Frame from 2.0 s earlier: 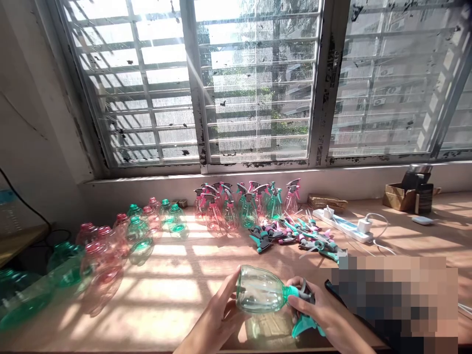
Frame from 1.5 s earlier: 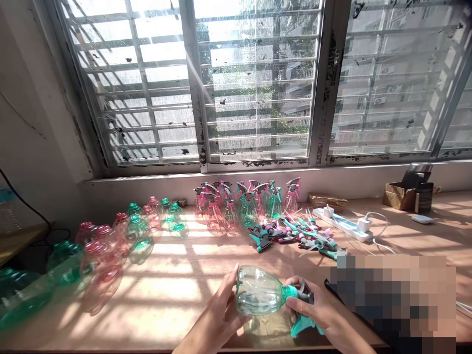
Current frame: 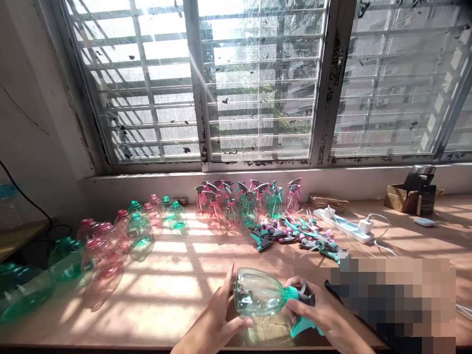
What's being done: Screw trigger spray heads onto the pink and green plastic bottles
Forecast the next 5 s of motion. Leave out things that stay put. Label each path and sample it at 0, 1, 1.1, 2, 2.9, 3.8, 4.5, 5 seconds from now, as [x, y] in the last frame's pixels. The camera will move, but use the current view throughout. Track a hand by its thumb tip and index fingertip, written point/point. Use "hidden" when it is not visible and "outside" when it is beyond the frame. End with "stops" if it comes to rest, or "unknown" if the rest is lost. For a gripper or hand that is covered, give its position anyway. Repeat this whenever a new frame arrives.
left hand: [248, 323]/[233, 261] [246, 324]/[235, 264] [246, 325]/[237, 266] [247, 318]/[236, 264] [244, 323]/[236, 268] [246, 315]/[237, 266] [243, 318]/[234, 268] [239, 315]/[236, 268]
right hand: [288, 302]/[286, 293] [287, 298]/[286, 291] [286, 300]/[286, 292] [286, 296]/[286, 288] [287, 299]/[286, 289] [288, 298]/[286, 292] [289, 295]/[286, 293] [290, 292]/[288, 291]

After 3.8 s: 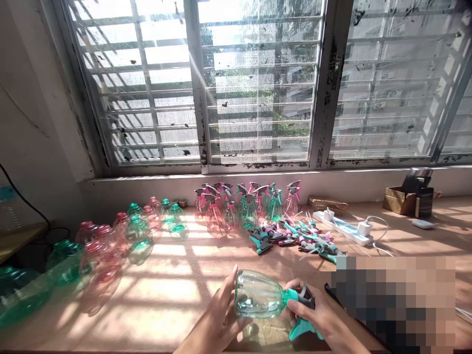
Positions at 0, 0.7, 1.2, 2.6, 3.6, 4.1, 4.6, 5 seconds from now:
left hand: [245, 319]/[236, 269] [242, 322]/[234, 271] [239, 319]/[236, 271] [246, 335]/[234, 272] [245, 330]/[233, 271] [241, 324]/[235, 274] [243, 329]/[235, 274] [244, 328]/[235, 273]

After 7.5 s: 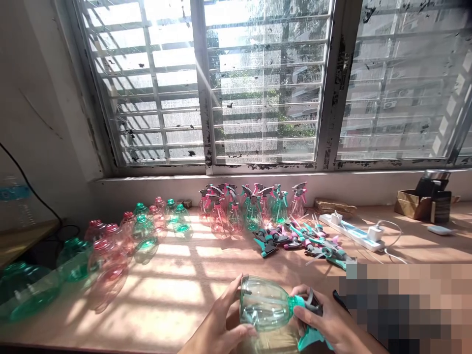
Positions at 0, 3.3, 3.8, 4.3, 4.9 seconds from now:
left hand: [250, 337]/[242, 277] [249, 340]/[240, 272] [251, 335]/[236, 270] [256, 345]/[241, 273] [255, 342]/[242, 273]

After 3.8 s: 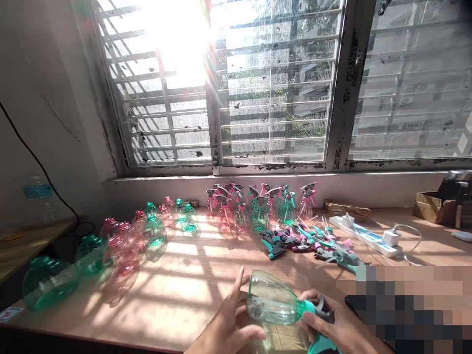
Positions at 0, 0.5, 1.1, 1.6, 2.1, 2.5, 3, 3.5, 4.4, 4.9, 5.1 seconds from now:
left hand: [258, 335]/[243, 269] [264, 346]/[248, 273] [263, 342]/[250, 272] [264, 342]/[253, 272] [262, 338]/[249, 271] [262, 344]/[248, 271] [264, 344]/[249, 270] [261, 348]/[248, 269] [259, 337]/[249, 273] [255, 337]/[247, 272] [259, 344]/[246, 272]

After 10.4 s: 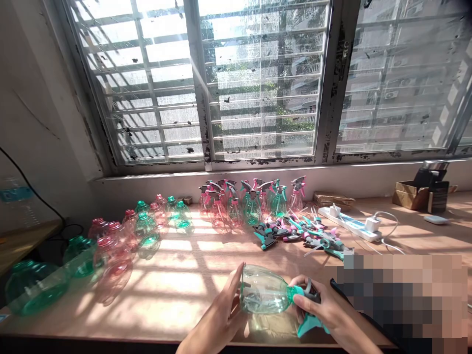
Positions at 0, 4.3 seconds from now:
left hand: [249, 311]/[240, 264] [251, 322]/[241, 266]

